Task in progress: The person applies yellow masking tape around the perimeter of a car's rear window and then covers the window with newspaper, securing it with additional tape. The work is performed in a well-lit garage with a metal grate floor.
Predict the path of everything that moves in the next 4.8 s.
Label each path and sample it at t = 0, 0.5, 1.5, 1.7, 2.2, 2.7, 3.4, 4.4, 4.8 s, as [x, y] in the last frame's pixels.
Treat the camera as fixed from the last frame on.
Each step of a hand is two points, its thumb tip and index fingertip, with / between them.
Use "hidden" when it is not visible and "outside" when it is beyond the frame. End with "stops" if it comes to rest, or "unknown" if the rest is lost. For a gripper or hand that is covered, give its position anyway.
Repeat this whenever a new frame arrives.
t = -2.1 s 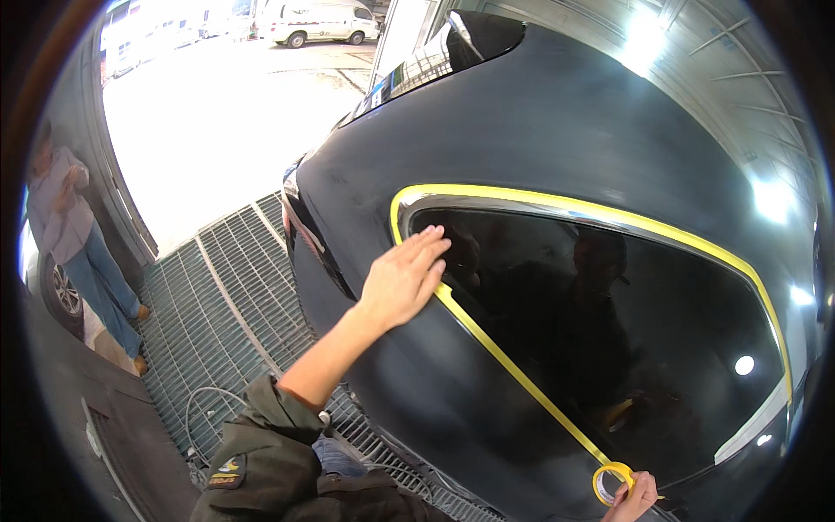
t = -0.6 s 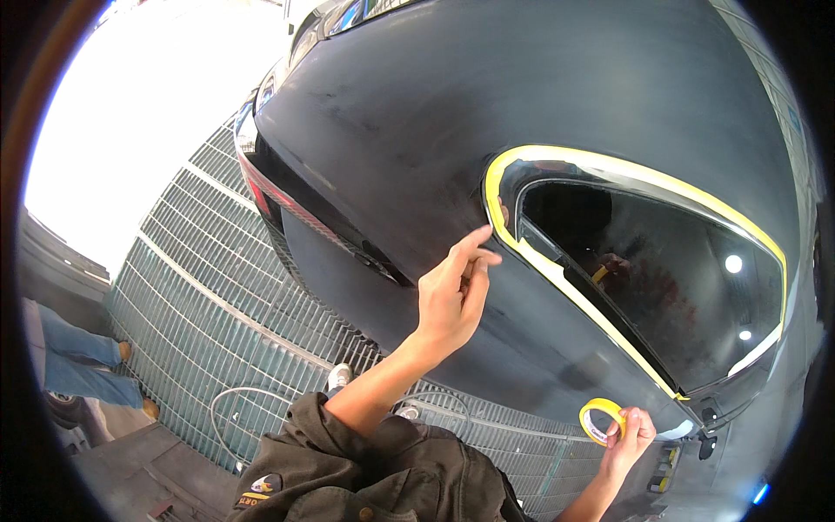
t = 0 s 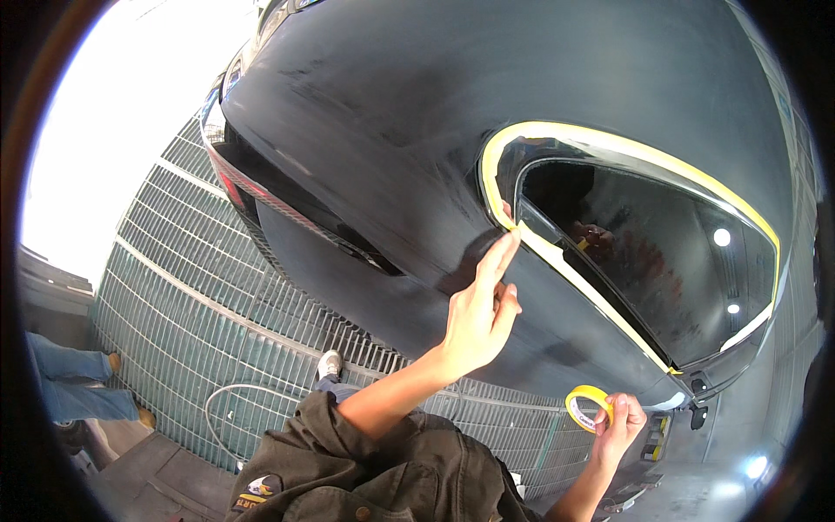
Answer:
yellow masking tape roll: [588, 408] [576, 412] [546, 416] [535, 419] [538, 448] [571, 466] [576, 467] [578, 457] [580, 453]
left hand: [503, 287]/[501, 232] [513, 301]/[521, 256] [526, 311]/[548, 281] [525, 318]/[550, 289] [560, 350]/[594, 328] [601, 368]/[627, 351] [629, 386]/[646, 369] [628, 391]/[647, 369] [623, 380]/[636, 365]
right hand: [622, 396]/[607, 404] [608, 398]/[592, 408] [571, 407]/[557, 411] [558, 412]/[543, 416] [556, 444]/[543, 445] [581, 462]/[573, 462] [585, 463]/[578, 465] [589, 451]/[582, 453] [591, 446]/[583, 449]

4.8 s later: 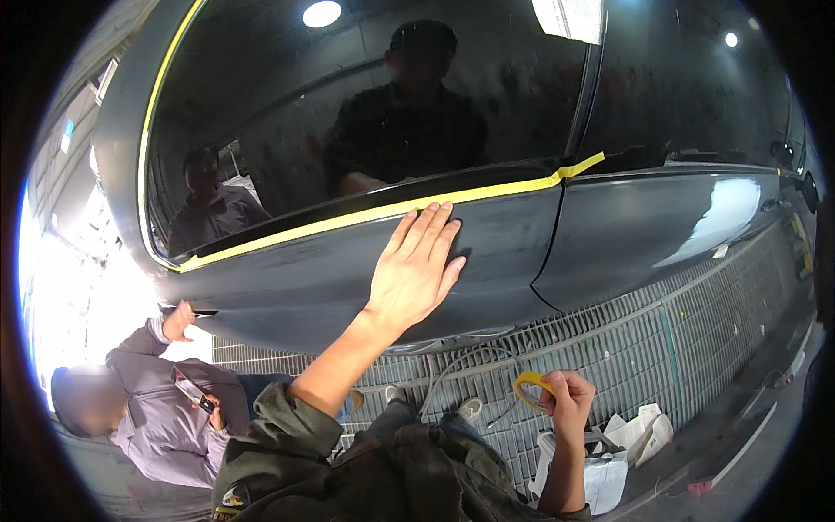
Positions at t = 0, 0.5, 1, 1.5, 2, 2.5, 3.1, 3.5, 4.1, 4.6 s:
yellow masking tape roll: [534, 391] [537, 408] [546, 404] [545, 393] [476, 392] [415, 383] [371, 365] [353, 365] [337, 367] [343, 367]
left hand: [459, 258]/[454, 222] [494, 191]/[481, 189] [539, 184]/[524, 181] [430, 205]/[408, 211] [269, 243]/[257, 256] [229, 259]/[225, 271] [241, 270]/[229, 258] [237, 273]/[224, 262] [249, 270]/[235, 260] [240, 271]/[225, 262]
right hand: [553, 373]/[542, 382] [556, 390]/[544, 397] [565, 387]/[554, 395] [565, 368]/[554, 383] [491, 367]/[484, 379] [423, 357]/[419, 368] [374, 344]/[373, 354] [352, 349]/[354, 356] [335, 356]/[340, 361] [341, 357]/[346, 362]

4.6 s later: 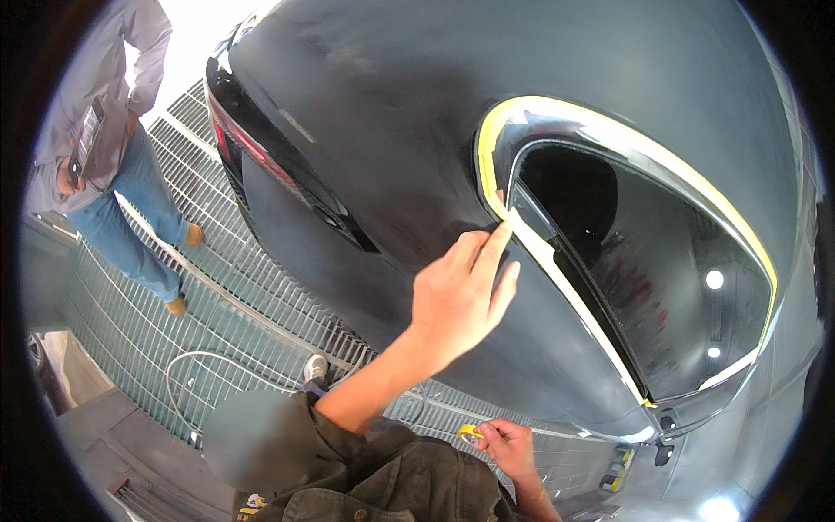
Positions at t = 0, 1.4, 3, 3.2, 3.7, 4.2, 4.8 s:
yellow masking tape roll: [471, 436] [457, 427] [469, 433] [513, 504] outside [321, 498] [405, 501]
left hand: [509, 266]/[506, 222] [529, 254]/[510, 198] [471, 218]/[495, 175] [478, 373]/[499, 356] [462, 513]/[467, 515] [462, 511]/[465, 509] [530, 491]/[528, 490]
right hand: [481, 427]/[474, 430] [462, 421]/[458, 424] [474, 442]/[471, 414] [515, 515]/[529, 480] outside [344, 493]/[333, 484] [430, 495]/[409, 484]

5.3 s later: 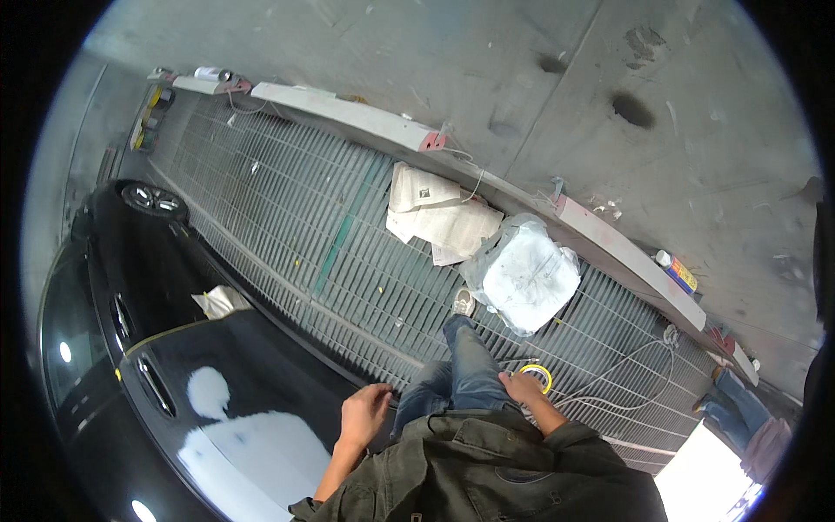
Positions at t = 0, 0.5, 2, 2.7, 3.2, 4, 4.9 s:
yellow masking tape roll: [534, 381] [489, 365] hidden [382, 307] [385, 239] [399, 240] [399, 351]
newspaper sheet: [441, 217] [441, 217] [444, 218] [446, 219] [411, 202] [413, 202] [388, 214]
left hand: [390, 396]/[388, 389] [365, 305]/[367, 300] [455, 195]/[460, 185] [435, 200]/[434, 195] [386, 213]/[385, 208] [373, 215]/[390, 202] [418, 138]/[409, 130]
right hand: [499, 374]/[512, 384] [459, 348]/[465, 362] [363, 312]/[367, 313] [376, 286]/[373, 289] [387, 208]/[381, 214] [392, 215]/[380, 227] [418, 321]/[405, 326]

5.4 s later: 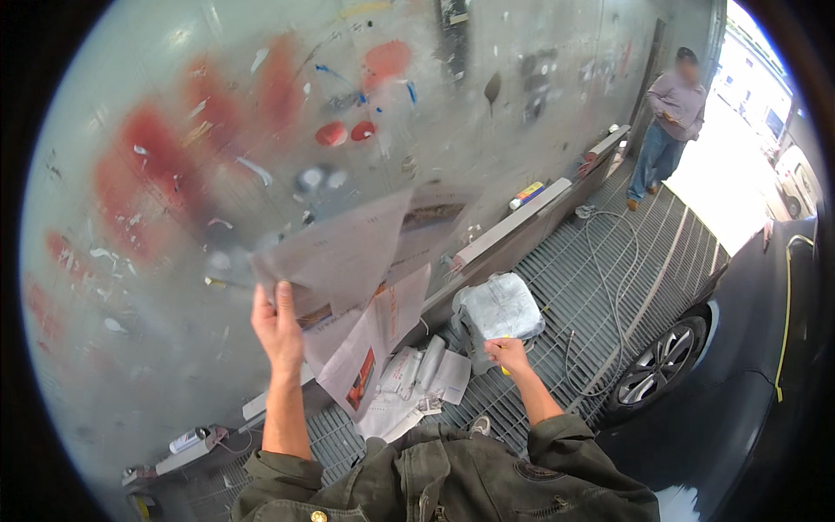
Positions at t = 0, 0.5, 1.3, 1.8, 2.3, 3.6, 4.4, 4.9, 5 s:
yellow masking tape roll: [505, 358] [452, 344] [525, 373] hidden hidden [547, 350] [485, 341] [463, 328] [466, 324]
newspaper sheet: [365, 287] [312, 280] [468, 316] [441, 373] [471, 372] [397, 378] [380, 364] [348, 346] [343, 341]
left hand: [281, 282]/[285, 275] [188, 256]/[198, 240] [465, 319]/[460, 286] [479, 440]/[469, 383] [487, 416]/[497, 386] [296, 381]/[293, 367] [315, 364]/[319, 352] [270, 351]/[270, 339] [253, 348]/[252, 338]
right hand: [482, 344]/[482, 346] [427, 356]/[425, 325] [501, 369]/[499, 362] [495, 354]/[490, 357] [553, 352]/[545, 354] [516, 363]/[532, 358] [455, 368]/[459, 338] [435, 355]/[439, 323] [436, 350]/[442, 317]

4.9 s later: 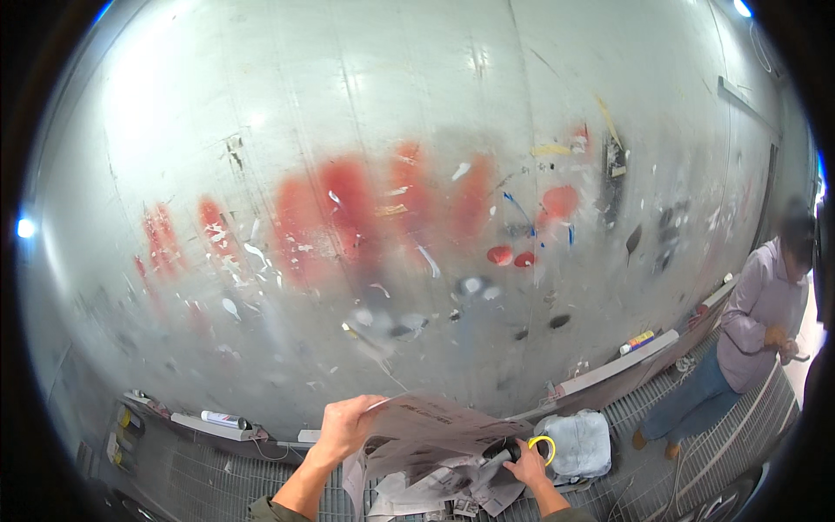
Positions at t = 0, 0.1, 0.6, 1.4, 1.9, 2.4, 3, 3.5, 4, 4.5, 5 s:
yellow masking tape roll: [539, 452] [542, 449] [579, 366] [558, 117] [552, 121] [595, 123] [612, 126] [613, 126] [390, 163] [333, 212] [333, 211]
newspaper sheet: [437, 431] [436, 426] [376, 390] [391, 270] [392, 263] [388, 265] [385, 264] [384, 264] [386, 268] [382, 261] [382, 261]
left hand: [378, 408]/[384, 400] [364, 400]/[368, 392] [261, 322]/[260, 322] [212, 245]/[206, 260] [267, 243]/[220, 223] [278, 249]/[228, 217] [275, 249]/[225, 218] [273, 251]/[224, 218] [280, 250]/[227, 217] [299, 222]/[291, 216] [315, 195]/[313, 196]
right hand: [503, 466]/[519, 440] [506, 462]/[524, 436] [543, 390]/[547, 372] [511, 140]/[520, 136] [503, 141]/[512, 135] [547, 138]/[558, 136] [566, 135]/[575, 135] [570, 132]/[578, 132] [410, 115]/[400, 107] [336, 188]/[322, 175] [331, 187]/[328, 176]

